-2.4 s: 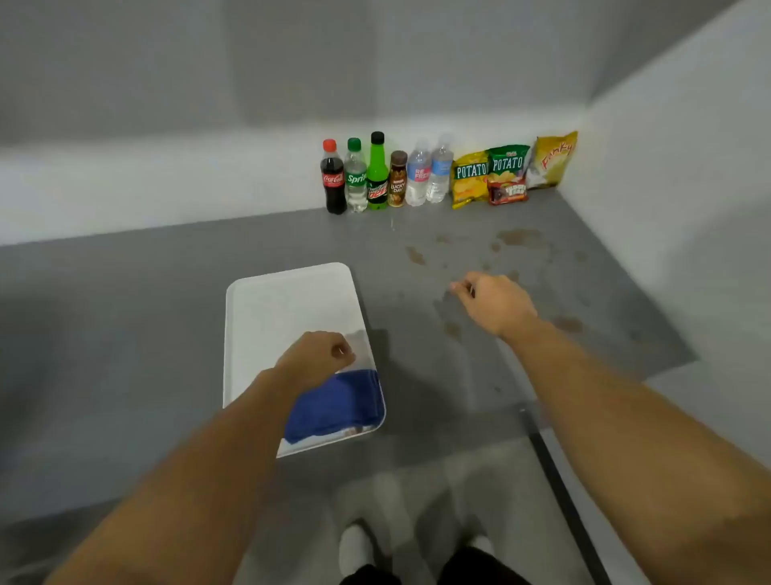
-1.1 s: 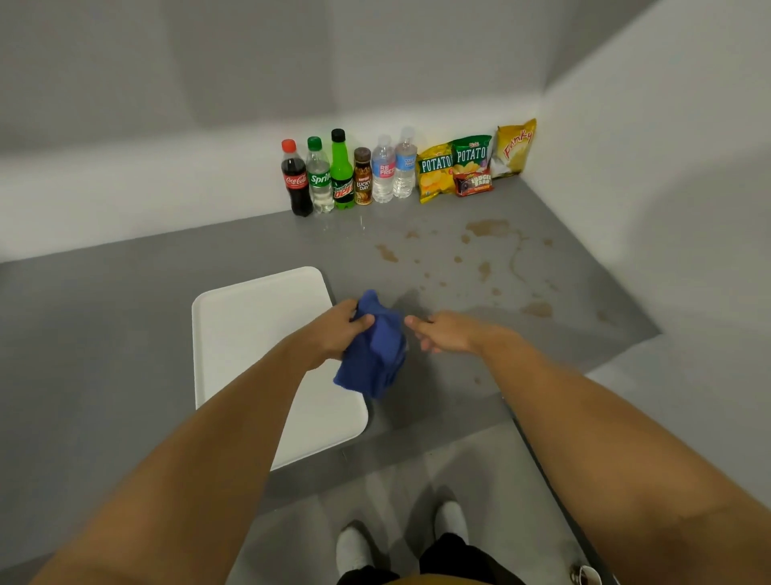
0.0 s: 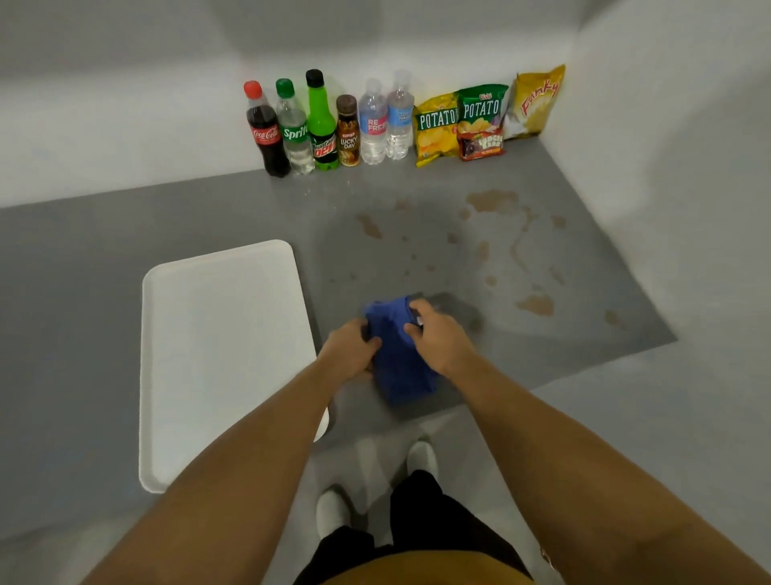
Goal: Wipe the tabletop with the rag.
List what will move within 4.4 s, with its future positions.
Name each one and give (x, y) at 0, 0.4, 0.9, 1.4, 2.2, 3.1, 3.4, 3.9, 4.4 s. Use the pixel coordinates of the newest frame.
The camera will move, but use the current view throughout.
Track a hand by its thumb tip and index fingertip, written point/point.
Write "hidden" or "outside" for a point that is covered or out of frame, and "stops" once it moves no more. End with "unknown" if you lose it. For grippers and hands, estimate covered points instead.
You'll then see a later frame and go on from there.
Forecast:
blue rag: (399, 350) (402, 346) (400, 337) (447, 335) (476, 336) (498, 337) (518, 308) (514, 315) (546, 335)
left hand: (377, 338)/(373, 330) (354, 307)/(355, 317) (357, 294)/(358, 289) (375, 305)/(377, 289) (395, 308)/(394, 285) (447, 312)/(441, 286) stops
right hand: (406, 326)/(411, 308) (408, 325)/(412, 300) (373, 337)/(382, 304) (425, 332)/(440, 304) (455, 330)/(467, 303) (473, 334)/(486, 306) (494, 306)/(499, 280) (488, 310)/(497, 283) (523, 322)/(543, 302)

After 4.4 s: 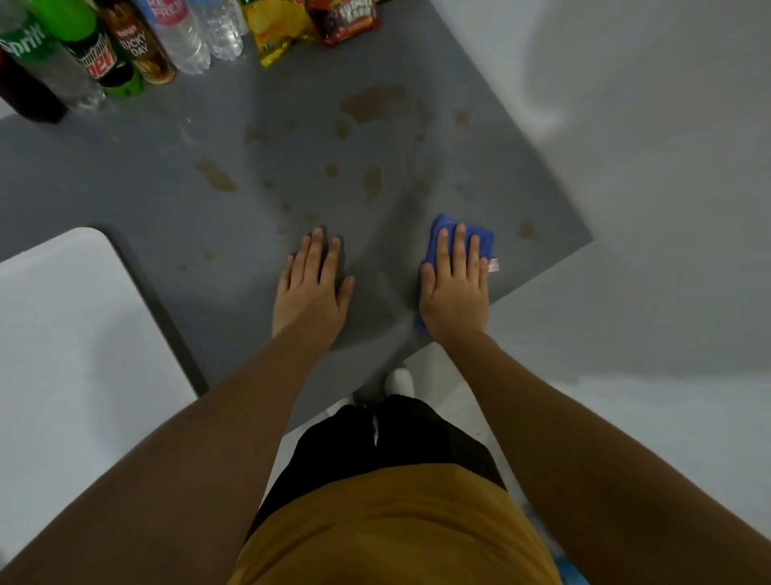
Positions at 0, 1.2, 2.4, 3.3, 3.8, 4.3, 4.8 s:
blue rag: (457, 276) (485, 231) (532, 249) (501, 232) (444, 241) (446, 242) (399, 247)
left hand: (346, 278)/(327, 240) (390, 264)/(373, 226) (390, 263)/(372, 225) (389, 262)/(370, 224) (382, 253)/(368, 230) (473, 235)/(452, 200) (422, 239)/(389, 205)
right hand: (431, 264)/(451, 233) (459, 222)/(470, 190) (507, 240)/(533, 211) (478, 224)/(495, 192) (419, 232)/(425, 201) (476, 190)/(477, 169) (474, 196)/(471, 166)

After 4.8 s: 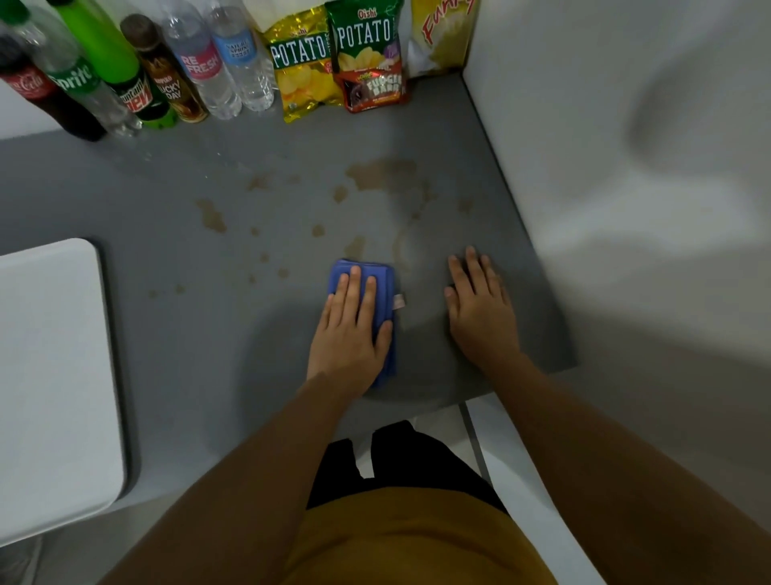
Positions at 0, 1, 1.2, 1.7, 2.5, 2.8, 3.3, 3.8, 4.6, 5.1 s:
blue rag: (360, 322) (312, 289) (325, 295) (280, 292) (232, 308) (218, 309) (189, 297) (196, 281) (218, 245) (234, 263)
left hand: (385, 321)/(362, 278) (336, 288)/(320, 247) (350, 294)/(337, 254) (301, 288)/(288, 250) (254, 306)/(243, 265) (242, 306)/(230, 264) (211, 291)/(190, 254) (216, 279)/(203, 239) (237, 244)/(228, 206) (254, 263)/(243, 226)
right hand: (453, 288)/(459, 256) (450, 289)/(457, 258) (450, 289)/(458, 259) (449, 288)/(458, 257) (327, 306)/(330, 271) stops

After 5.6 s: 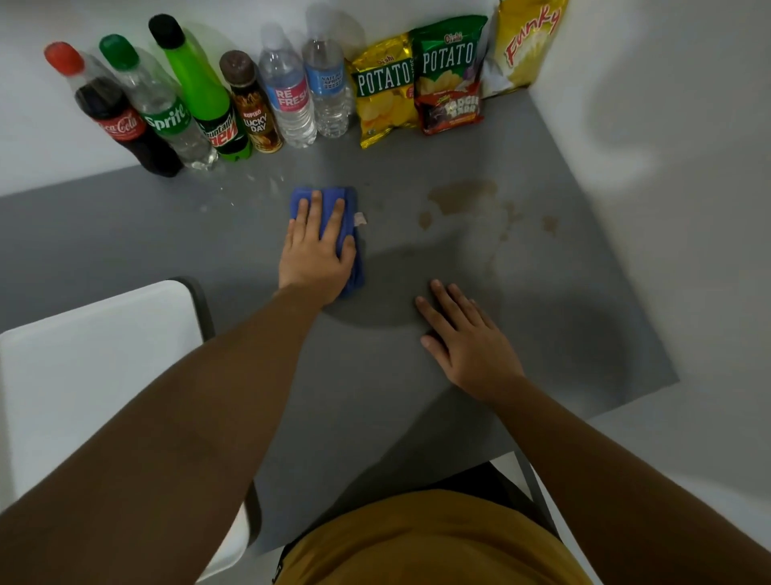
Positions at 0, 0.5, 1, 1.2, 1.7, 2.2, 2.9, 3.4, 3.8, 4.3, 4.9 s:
blue rag: (326, 241) (352, 248) (351, 220) (341, 230) (385, 242) (384, 243) (434, 258) (449, 229) (469, 264) (484, 232) (474, 241)
left hand: (346, 238)/(333, 202) (373, 245)/(360, 208) (372, 216)/(360, 181) (363, 227)/(347, 192) (409, 236)/(396, 201) (342, 240)/(331, 211) (343, 239)/(330, 209) (354, 236)/(343, 208) (379, 234)/(364, 203) stops
right hand: (428, 336)/(427, 298) (429, 335)/(428, 296) (429, 334)/(427, 297) (430, 334)/(427, 297) (429, 333)/(427, 297) (368, 235)/(378, 204) (408, 252)/(423, 217) (423, 230)/(426, 198) (440, 263)/(450, 230) (457, 229)/(464, 197) (439, 237)/(452, 207)

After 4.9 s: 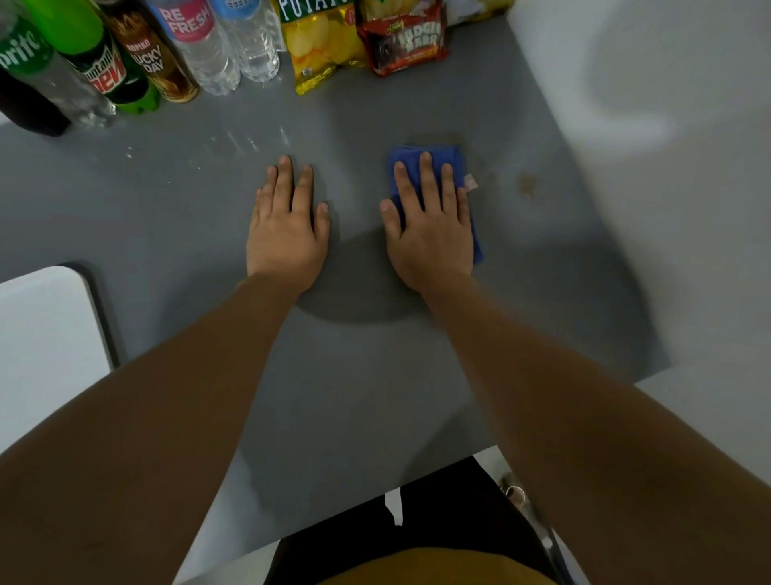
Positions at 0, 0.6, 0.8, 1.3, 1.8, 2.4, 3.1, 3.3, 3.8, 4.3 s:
blue rag: (434, 207) (469, 240) (471, 207) (503, 240) (538, 191) (502, 210) (451, 209) (456, 174) (422, 195) (440, 148)
left hand: (319, 203)/(299, 166) (360, 192)/(343, 156) (368, 194)/(350, 157) (368, 195)/(351, 158) (368, 193)/(351, 157) (368, 194)/(351, 157) (367, 194)/(349, 158) (368, 193)/(350, 159) (356, 187)/(339, 154) (346, 188)/(327, 154)
right hand: (390, 204)/(407, 166) (433, 242)/(446, 198) (438, 212)/(443, 169) (468, 234)/(490, 195) (511, 189)/(521, 152) (467, 205)/(481, 166) (414, 214)/(421, 172) (424, 179)/(427, 139) (386, 203)/(387, 160) (408, 146)/(412, 106)

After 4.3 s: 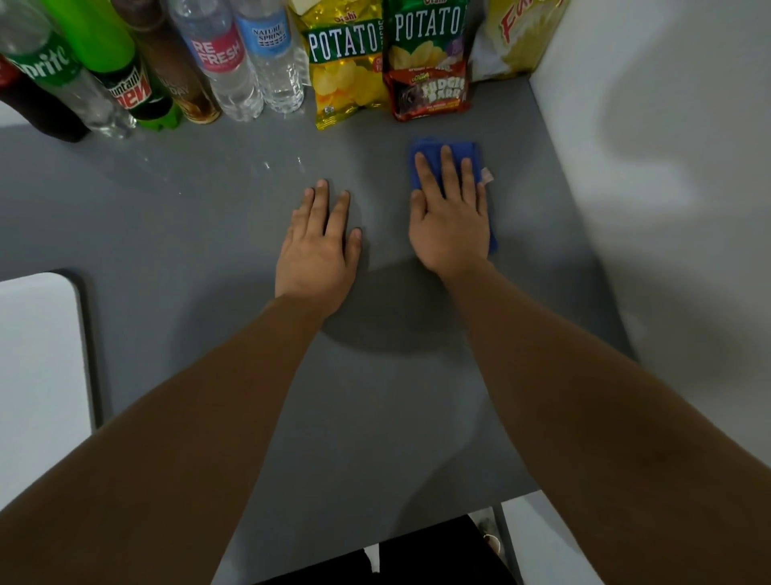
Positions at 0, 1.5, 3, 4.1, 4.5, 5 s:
blue rag: (451, 198) (420, 249) (376, 238) (269, 198) (268, 222) (194, 235)
left hand: (352, 228)/(338, 191) (353, 229)/(338, 191) (399, 230)/(377, 188) (286, 190)/(261, 149) (287, 211)/(261, 170) (213, 225)/(180, 185)
right hand: (419, 193)/(428, 154) (381, 246)/(397, 206) (473, 242)/(486, 211) (430, 237)/(445, 206) (407, 233)/(421, 199) (353, 249)/(369, 213)

